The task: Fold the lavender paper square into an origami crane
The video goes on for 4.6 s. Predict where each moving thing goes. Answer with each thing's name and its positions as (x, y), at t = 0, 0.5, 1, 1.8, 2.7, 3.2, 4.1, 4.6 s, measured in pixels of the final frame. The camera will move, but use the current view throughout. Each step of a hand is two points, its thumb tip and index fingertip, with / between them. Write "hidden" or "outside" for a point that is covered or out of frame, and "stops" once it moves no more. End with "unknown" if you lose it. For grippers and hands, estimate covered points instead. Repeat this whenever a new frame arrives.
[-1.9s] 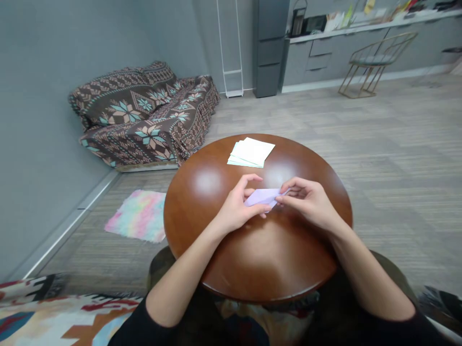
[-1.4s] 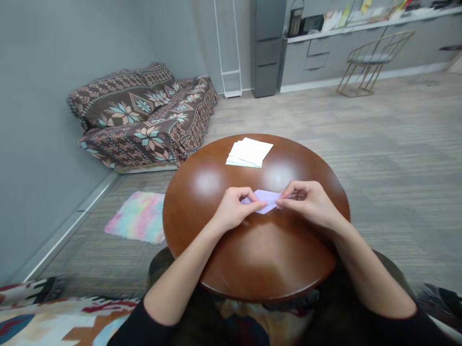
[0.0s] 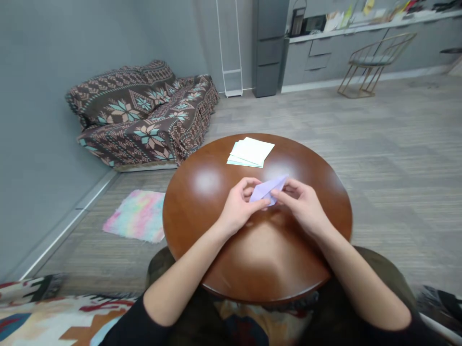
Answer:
lavender folded paper: (266, 191) (265, 212) (265, 215) (266, 215) (266, 212) (264, 206) (255, 216) (255, 208)
left hand: (273, 202)/(261, 186) (268, 194)/(265, 196) (264, 192)/(260, 198) (265, 193)/(260, 197) (265, 194)/(260, 199) (262, 190)/(257, 197) (264, 207)/(259, 204) (254, 229)/(257, 213)
right hand: (272, 190)/(273, 188) (262, 201)/(267, 211) (262, 201)/(268, 213) (263, 202)/(264, 208) (264, 200)/(264, 207) (265, 201)/(266, 207) (264, 204)/(262, 199) (264, 205)/(266, 207)

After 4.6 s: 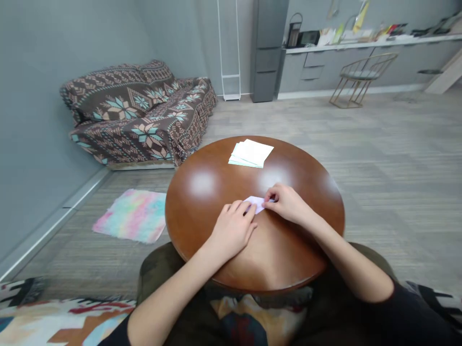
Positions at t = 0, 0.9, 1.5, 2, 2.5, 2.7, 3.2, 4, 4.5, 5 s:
left hand: (256, 224)/(258, 210) (261, 223)/(260, 210) (261, 223)/(265, 208) (259, 225)/(267, 216) (257, 225)/(263, 215) (257, 225)/(263, 216) (258, 226)/(265, 215) (248, 221)/(258, 218) (248, 222)/(259, 216) (240, 222)/(252, 218)
right hand: (265, 203)/(266, 204) (268, 207)/(270, 208) (275, 211)/(279, 210) (275, 204)/(279, 205) (268, 208)/(267, 212) (271, 210)/(271, 213) (271, 211)/(271, 214) (268, 204)/(267, 207) (264, 210)/(264, 210) (265, 209)/(264, 209)

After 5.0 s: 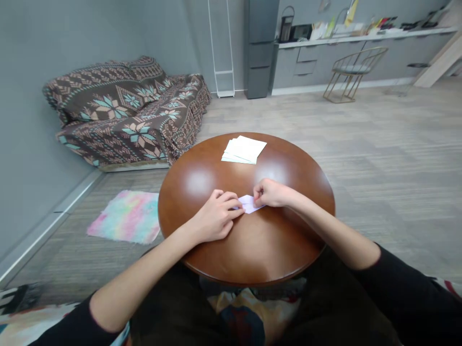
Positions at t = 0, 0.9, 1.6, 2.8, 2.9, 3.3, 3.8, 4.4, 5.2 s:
lavender folded paper: (248, 204) (250, 205) (251, 209) (253, 192) (253, 191) (251, 190) (254, 194) stops
left hand: (232, 219)/(245, 215) (230, 210)/(241, 207) (245, 201)/(235, 186) (245, 203)/(250, 202) (245, 204)/(251, 199) (244, 201)/(252, 190) (253, 200)/(256, 200) (250, 196)/(252, 201) (247, 197)/(251, 197)
right hand: (258, 205)/(257, 205) (269, 193)/(274, 199) (255, 202)/(253, 194) (257, 198)/(257, 197) (258, 194)/(258, 196) (257, 195)/(254, 196) (260, 199)/(257, 202) (260, 198)/(261, 203) (261, 194)/(262, 198)

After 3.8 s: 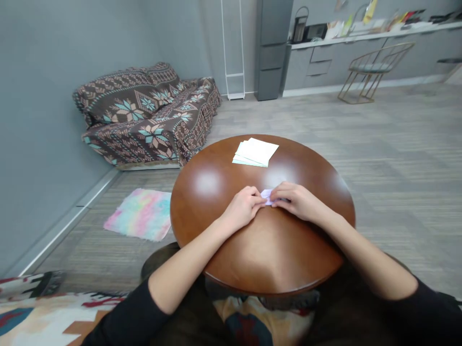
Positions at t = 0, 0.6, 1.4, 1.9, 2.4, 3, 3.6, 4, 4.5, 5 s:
lavender folded paper: (266, 197) (267, 199) (267, 200) (271, 203) (270, 213) (267, 213) (268, 213) (270, 213) stops
left hand: (265, 204)/(268, 204) (262, 199)/(263, 204) (259, 200)/(263, 200) (266, 207)/(268, 203) (267, 206)/(273, 206) (261, 213)/(266, 211) (263, 214)/(267, 212) (264, 212)/(269, 211) stops
right hand: (272, 203)/(270, 206) (272, 202)/(273, 207) (273, 197)/(274, 202) (274, 203)/(278, 209) (276, 200)/(273, 197) (276, 208)/(266, 210) (280, 212)/(269, 215) (285, 212)/(273, 215) (285, 209)/(279, 212) (286, 209)/(279, 211)

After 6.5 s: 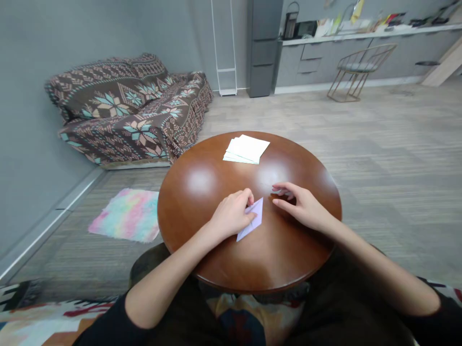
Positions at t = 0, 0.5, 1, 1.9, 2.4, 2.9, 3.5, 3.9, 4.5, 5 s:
lavender folded paper: (252, 219) (258, 196) (260, 209) (260, 210) (261, 212) (260, 216) (270, 219) (261, 201) (257, 195) (259, 199)
left hand: (251, 213)/(252, 206) (251, 192)/(253, 195) (266, 199)/(268, 205) (268, 200)/(272, 210) (270, 201)/(272, 210) (270, 203)/(264, 213) (275, 210)/(266, 220) (261, 192)/(257, 199) (256, 189)/(254, 197) (240, 192)/(242, 188)
right hand: (274, 200)/(273, 189) (263, 187)/(262, 183) (262, 192)/(261, 194) (264, 187)/(266, 198) (265, 187)/(267, 194) (267, 186)/(273, 204) (268, 185)/(274, 201) (261, 194)/(267, 195) (257, 200)/(265, 199) (262, 203)/(265, 197)

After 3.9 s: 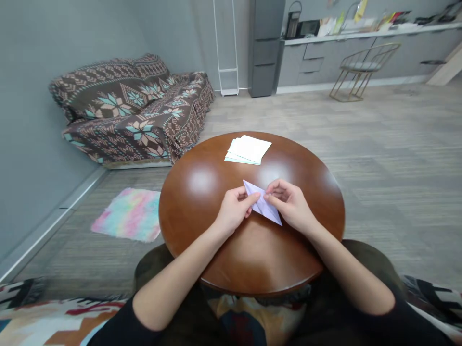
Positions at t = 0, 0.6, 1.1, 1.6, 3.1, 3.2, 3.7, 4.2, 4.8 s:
lavender folded paper: (263, 203) (259, 196) (261, 200) (264, 205) (260, 203) (262, 204) (269, 212) stops
left hand: (263, 194)/(259, 200) (258, 190)/(256, 198) (242, 193)/(244, 189) (258, 223)/(261, 207) (262, 232)/(264, 214) (263, 232)/(264, 215) (260, 229)/(265, 218) (262, 222)/(264, 217) (261, 225)/(267, 220)
right hand: (263, 195)/(269, 196) (259, 201)/(267, 201) (264, 204)/(267, 198) (270, 198)/(266, 198) (274, 208)/(276, 211) (280, 209)/(282, 211) (271, 206)/(270, 209) (278, 202)/(275, 204) (270, 206)/(270, 209)

